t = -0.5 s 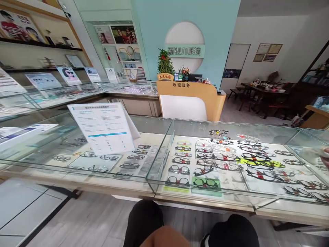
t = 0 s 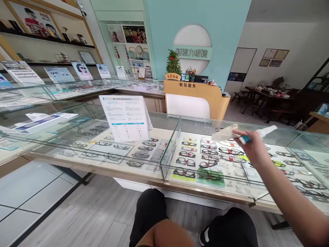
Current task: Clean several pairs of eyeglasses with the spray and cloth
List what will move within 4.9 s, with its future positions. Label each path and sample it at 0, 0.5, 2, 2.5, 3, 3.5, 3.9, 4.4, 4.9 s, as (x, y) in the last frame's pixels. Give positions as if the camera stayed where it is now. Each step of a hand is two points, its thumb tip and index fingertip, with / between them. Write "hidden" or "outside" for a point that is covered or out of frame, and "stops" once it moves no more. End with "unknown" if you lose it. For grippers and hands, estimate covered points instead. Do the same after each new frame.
beige cleaning cloth: (225, 134) (195, 146) hidden hidden (194, 148) (195, 138) (191, 138) (188, 139) (202, 132)
small white spray bottle: (252, 137) (204, 152) hidden hidden (181, 152) (186, 141) (197, 138) (196, 138) (203, 139)
dark round-framed eyeglasses: (262, 165) (262, 165) (262, 165) (262, 165) (262, 165) (265, 166) (266, 167) (268, 168) (235, 125)
right hand: (244, 131)/(240, 129) (195, 154)/(194, 155) unknown

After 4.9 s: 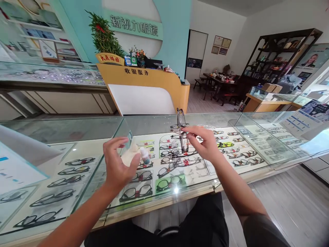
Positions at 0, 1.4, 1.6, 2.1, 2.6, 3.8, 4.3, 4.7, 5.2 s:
beige cleaning cloth: (131, 155) (114, 156) stops
dark round-framed eyeglasses: (182, 130) (163, 129) (166, 129) (173, 131) (177, 124) (167, 119) (164, 118) (165, 119) (179, 124)
left hand: (142, 151)/(131, 139) (162, 136)/(161, 132) (163, 134)/(162, 132) (141, 122)/(143, 120) (165, 136)/(172, 133) (165, 141)/(170, 143) (164, 140)/(168, 139) (164, 142)/(170, 140) (173, 145)/(179, 144)
right hand: (189, 135)/(180, 132) (163, 134)/(165, 133) (164, 133)/(166, 135) (171, 132)/(175, 134) (176, 123)/(176, 127) unknown

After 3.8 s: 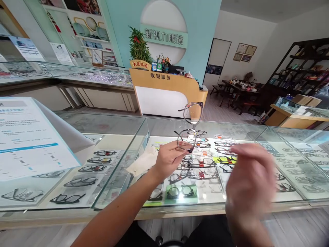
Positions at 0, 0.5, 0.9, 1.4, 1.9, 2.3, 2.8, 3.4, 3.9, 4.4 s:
small white spray bottle: hidden hidden hidden hidden (162, 158) (165, 144) (166, 142) (168, 145) (170, 146) (173, 147)
dark round-framed eyeglasses: (190, 126) (187, 124) (188, 126) (202, 133) (213, 127) (202, 130) (190, 136) (179, 145) (183, 142) (187, 138)
left hand: (187, 151)/(193, 154) (186, 149)/(192, 149) (187, 151)/(193, 150) (195, 156)/(202, 156) (168, 156)/(163, 143) (171, 148)/(170, 143) (160, 127)/(168, 148) (169, 133)/(166, 151) (172, 136)/(167, 153) (175, 138)/(172, 150)

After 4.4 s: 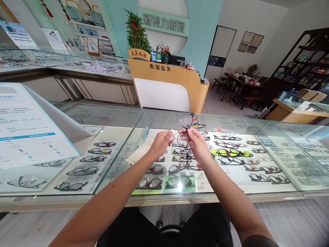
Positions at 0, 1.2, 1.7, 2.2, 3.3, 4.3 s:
beige cleaning cloth: (139, 154) (139, 154) (139, 154) (139, 154) (138, 163) (141, 134)
small white spray bottle: (171, 139) (168, 125) stops

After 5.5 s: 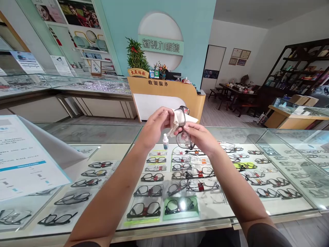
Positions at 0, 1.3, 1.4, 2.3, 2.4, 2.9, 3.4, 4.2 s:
left hand: (173, 110)/(172, 118) (188, 127)/(180, 123) (187, 125)/(179, 123) (188, 126)/(179, 121) (186, 121)/(176, 122) (187, 129)/(179, 122) (180, 123)/(178, 123) (184, 120)/(176, 122)
right hand: (182, 125)/(180, 133) (181, 130)/(179, 135) (180, 130)/(177, 134) (180, 130)/(177, 132) (178, 131)/(175, 135) (182, 128)/(179, 131) (182, 127)/(179, 130) (177, 131)/(176, 134)

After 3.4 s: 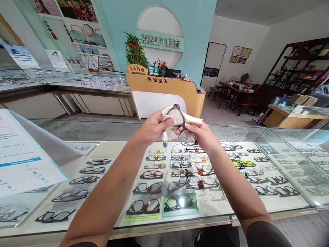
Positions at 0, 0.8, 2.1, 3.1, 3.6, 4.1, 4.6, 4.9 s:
beige cleaning cloth: (179, 117) (178, 119) (179, 119) (180, 116) (177, 116) (178, 129) (183, 131) (186, 129)
dark round-framed eyeglasses: (184, 126) (180, 129) (179, 128) (184, 125) (181, 126) (194, 114) (188, 117) (189, 117)
left hand: (180, 119)/(179, 120) (185, 116)/(176, 119) (183, 115)/(173, 121) (183, 120)/(181, 116) (171, 105)/(174, 116) (183, 118)/(181, 128) (194, 122)/(189, 126) (198, 133)/(192, 125)
right hand: (182, 124)/(179, 127) (177, 128)/(176, 131) (176, 129)/(173, 134) (185, 123)/(181, 126) (181, 124)/(178, 130) (199, 112)/(194, 111) (190, 117)/(186, 122) (191, 115)/(188, 120)

